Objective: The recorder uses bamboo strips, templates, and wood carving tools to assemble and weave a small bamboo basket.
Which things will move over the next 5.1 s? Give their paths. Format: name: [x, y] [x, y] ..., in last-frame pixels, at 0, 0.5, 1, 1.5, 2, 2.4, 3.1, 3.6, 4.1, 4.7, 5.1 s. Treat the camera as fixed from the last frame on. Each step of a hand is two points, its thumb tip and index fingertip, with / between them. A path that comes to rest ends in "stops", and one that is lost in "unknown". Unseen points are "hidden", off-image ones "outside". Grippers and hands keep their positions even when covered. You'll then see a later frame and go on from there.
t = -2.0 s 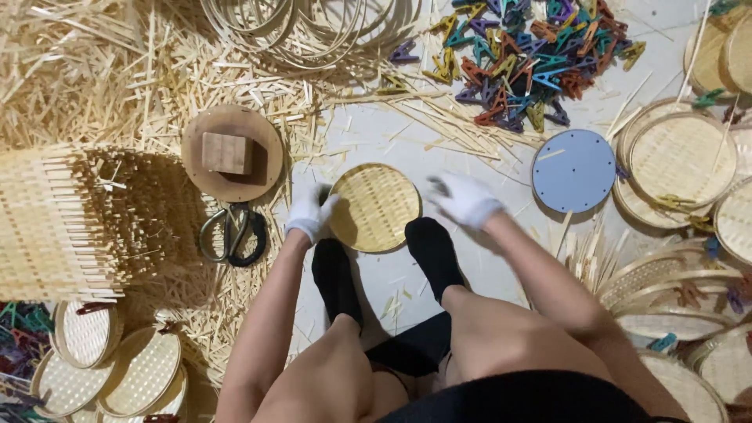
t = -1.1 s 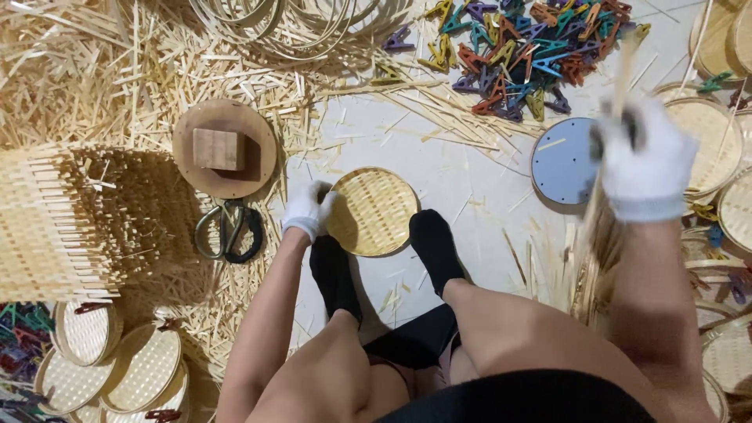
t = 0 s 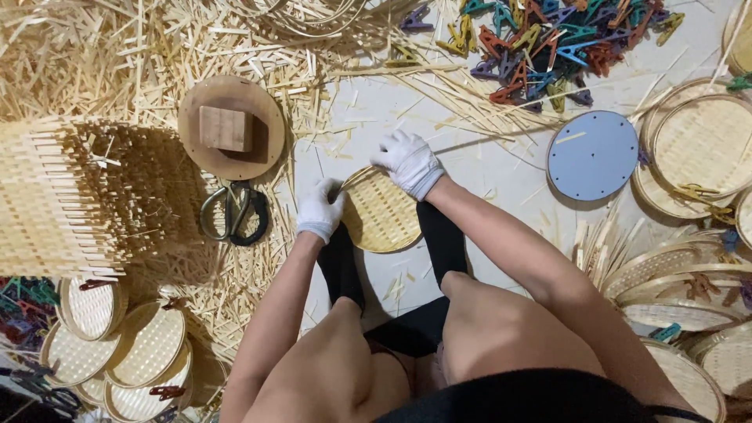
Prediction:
small round woven bamboo tray: [382, 209] [385, 210] [384, 212] [387, 214] [387, 211] [381, 213] [406, 182] [400, 192] [392, 207] [396, 207] [386, 200]
long thin bamboo rim strip: [476, 141] [490, 170] [463, 209] [427, 187] [468, 217] [483, 269] [460, 115] [404, 148] [494, 204] [485, 201] [393, 161]
purple plastic clip: [485, 73] [485, 73] [485, 73] [485, 73] [452, 99] hidden hidden [360, 213] [365, 247] [388, 247] [404, 247]
left hand: [344, 195]/[340, 187] [352, 183]/[346, 181] [349, 183]/[347, 177] [353, 184]/[360, 175] [355, 182]/[359, 174] [350, 184]/[356, 174] [346, 177]/[344, 172] [366, 184]/[356, 183] [359, 211]/[346, 213] [363, 176]/[366, 169] [349, 197]/[341, 192]
right hand: [383, 171]/[375, 167] [385, 171]/[394, 164] [389, 174]/[389, 167] [438, 131]/[438, 123] [456, 112]/[453, 102] [383, 169]/[378, 159] [385, 139]/[383, 140] [420, 149]/[425, 144] [388, 173]/[390, 162] [390, 172]/[387, 163] [401, 160]/[403, 142]

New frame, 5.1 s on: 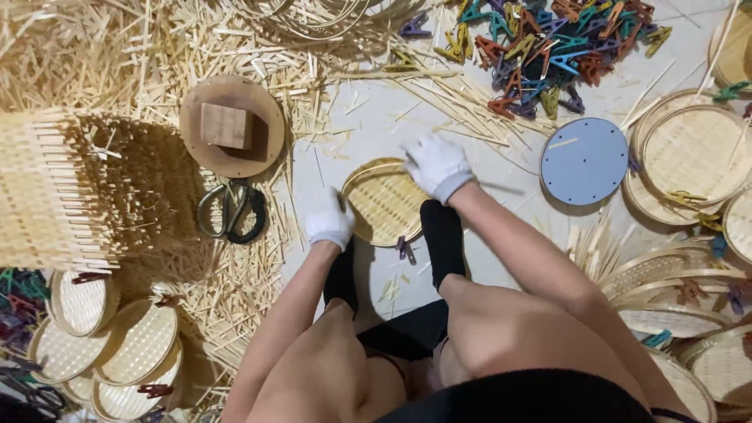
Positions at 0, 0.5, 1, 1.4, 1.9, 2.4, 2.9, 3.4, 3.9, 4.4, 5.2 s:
small round woven bamboo tray: [385, 202] [386, 203] [388, 188] [383, 198] [383, 204] [383, 205] [387, 213] [386, 215] [388, 214] [387, 215] [396, 169]
long thin bamboo rim strip: [394, 163] [381, 161] [380, 147] [375, 158] [373, 163] [396, 162] [370, 176] [373, 176] [385, 172] [374, 177] hidden
purple plastic clip: [403, 248] [405, 247] [428, 213] hidden hidden hidden hidden hidden [414, 176] [387, 175] [447, 154]
left hand: [348, 200]/[340, 194] [344, 205]/[349, 166] [359, 171]/[362, 155] [345, 203]/[339, 171] [345, 186]/[346, 159] [369, 166]/[376, 155] [353, 198]/[350, 191] [356, 185]/[357, 184] [356, 184]/[356, 184] [361, 184]/[359, 182] [340, 171]/[332, 150]
right hand: [401, 163]/[403, 145] [404, 169]/[401, 159] [397, 149]/[407, 140] [398, 168]/[397, 156] [399, 168]/[393, 160] [403, 170]/[409, 161] [389, 175]/[389, 173] [391, 178]/[387, 175] [399, 193]/[412, 169] [387, 183]/[389, 164] [442, 161]/[442, 149]

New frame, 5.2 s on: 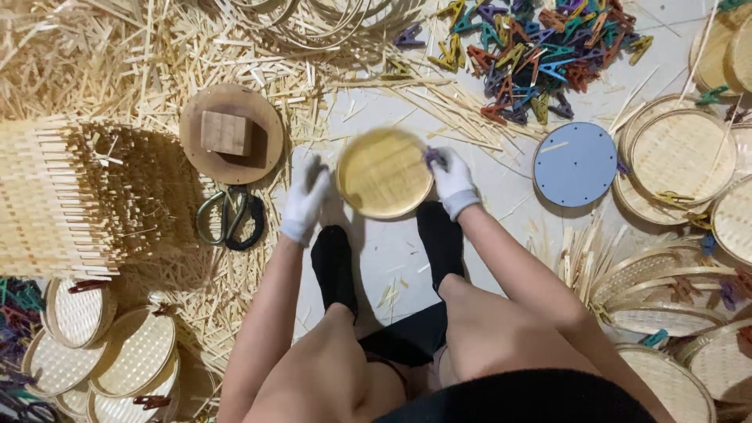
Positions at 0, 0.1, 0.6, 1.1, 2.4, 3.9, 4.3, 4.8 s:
small round woven bamboo tray: [384, 173] [387, 152] [390, 199] [394, 224] [375, 237] [402, 153] [401, 147] [399, 148]
purple plastic clip: [434, 156] [444, 157] [415, 239] [426, 276] [288, 266] [366, 117] [364, 102] [373, 103]
large black scissors: [231, 210] [231, 210] [231, 210] [231, 210] [231, 210] [337, 251] stops
left hand: [329, 174]/[320, 155] [341, 184]/[334, 168] [350, 200]/[352, 173] [351, 199]/[359, 179] [295, 196]/[295, 190] [327, 273]/[317, 256] [327, 279]/[318, 263] [333, 276]/[322, 253]
right hand: [429, 162]/[428, 151] [432, 162]/[433, 151] [423, 165]/[414, 143] [414, 175]/[398, 167] [434, 194]/[424, 191] [419, 188]/[438, 141] [417, 191]/[439, 138] [419, 187]/[419, 140]

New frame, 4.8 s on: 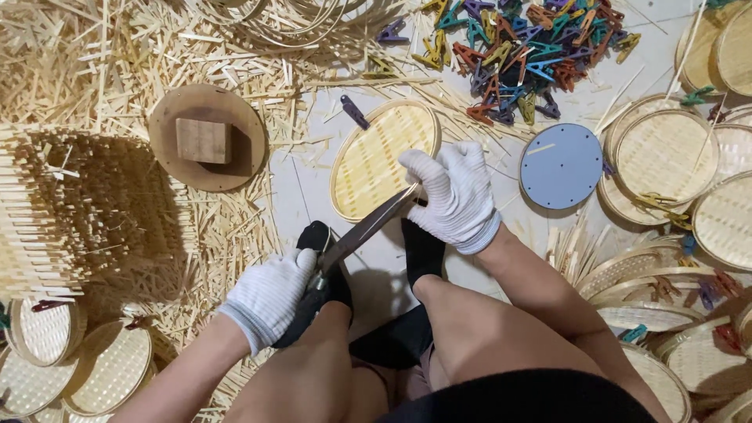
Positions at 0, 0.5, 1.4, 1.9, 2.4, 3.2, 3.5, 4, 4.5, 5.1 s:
small round woven bamboo tray: [384, 161] [386, 162] [337, 202] hidden hidden hidden hidden hidden hidden hidden
purple plastic clip: [355, 113] [358, 118] [263, 171] hidden hidden hidden hidden hidden hidden hidden
large black scissors: [325, 264] [252, 265] [239, 274] stops
square woven bamboo mat: [26, 215] [26, 215] [26, 215] [26, 215] outside [353, 194] [356, 191] stops
round wooden template with block handle: [207, 139] [207, 139] [207, 139] [207, 139] [207, 139] [197, 139] [213, 131] [350, 188] [361, 187] [361, 186]
left hand: [317, 293]/[305, 268] [260, 272]/[239, 284] [263, 206]/[275, 206] [84, 201]/[65, 188] [0, 204]/[3, 203] [240, 160]/[180, 115] [224, 131]/[170, 85] [364, 207]/[353, 158] [371, 210]/[346, 163] [372, 208]/[346, 163]
right hand: [406, 200]/[405, 156] [393, 208]/[419, 146] [398, 232]/[383, 221] unknown

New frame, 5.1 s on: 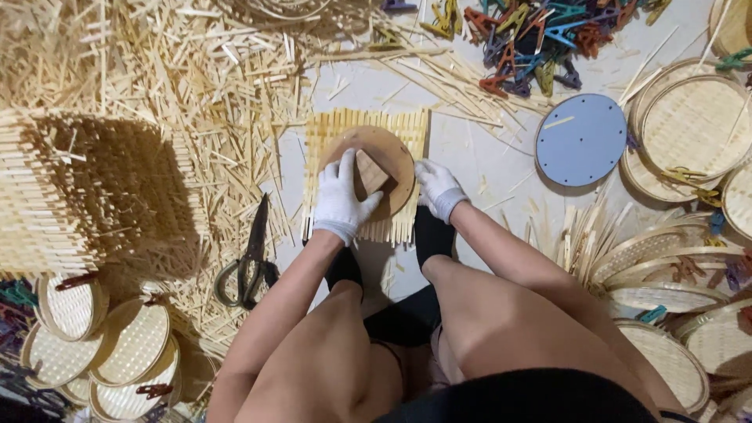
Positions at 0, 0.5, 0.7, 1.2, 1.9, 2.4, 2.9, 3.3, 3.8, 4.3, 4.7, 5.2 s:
square woven bamboo mat: [365, 176] [365, 175] [368, 177] [364, 175] [369, 174] [361, 180] [363, 180] [361, 181] [320, 162] [340, 172] [357, 195] [354, 169]
round wooden template with block handle: [367, 174] [367, 173] [367, 173] [366, 177] [370, 175] [368, 182] [371, 185] [366, 186] [325, 182] hidden hidden hidden
short flat bamboo strip: hidden hidden hidden hidden hidden outside [266, 167] [274, 185] [160, 380] hidden hidden hidden
left hand: [378, 197]/[351, 151] [377, 197]/[349, 150] [374, 196]/[343, 146] [315, 232]/[309, 237] [219, 235]/[219, 237] [317, 252]/[316, 250] [291, 249]/[295, 249] [301, 246]/[300, 254] [205, 358]/[195, 360] unknown
right hand: [415, 168]/[410, 165] [418, 160]/[408, 159] [406, 154]/[391, 152] [395, 176]/[387, 162] [399, 175]/[391, 160] [403, 177]/[391, 166] [408, 177]/[392, 161] [402, 180]/[389, 159] [373, 160]/[360, 138] [386, 176]/[358, 184] [403, 192]/[369, 198] [386, 181]/[370, 155]

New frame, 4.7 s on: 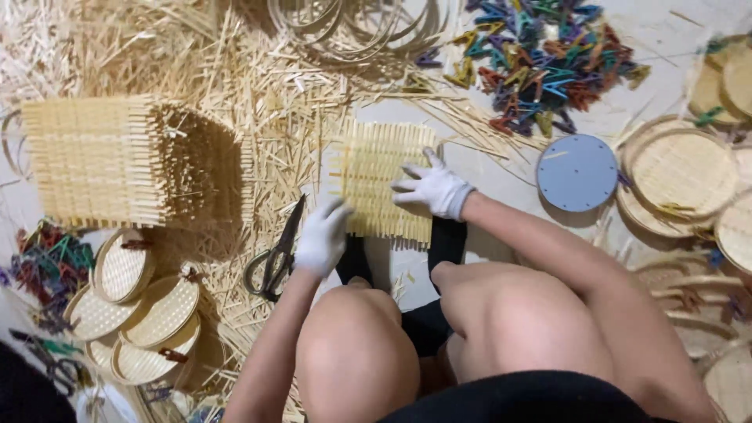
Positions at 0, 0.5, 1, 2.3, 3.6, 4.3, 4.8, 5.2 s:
square woven bamboo mat: [385, 182] [384, 167] [380, 162] [382, 159] [385, 163] [383, 173] stops
left hand: [339, 229]/[346, 210] [364, 195]/[377, 168] [363, 212]/[385, 172] [392, 214]/[392, 178] [363, 178]/[355, 158] [358, 184]/[346, 170] [347, 128]/[339, 113] [330, 25]/[323, 1]
right hand: [422, 197]/[393, 199] [408, 190]/[397, 166] [410, 213]/[396, 166] [395, 210]/[398, 172] [405, 167]/[428, 153] [406, 178]/[428, 167] [390, 187]/[386, 164] [395, 189]/[388, 164]

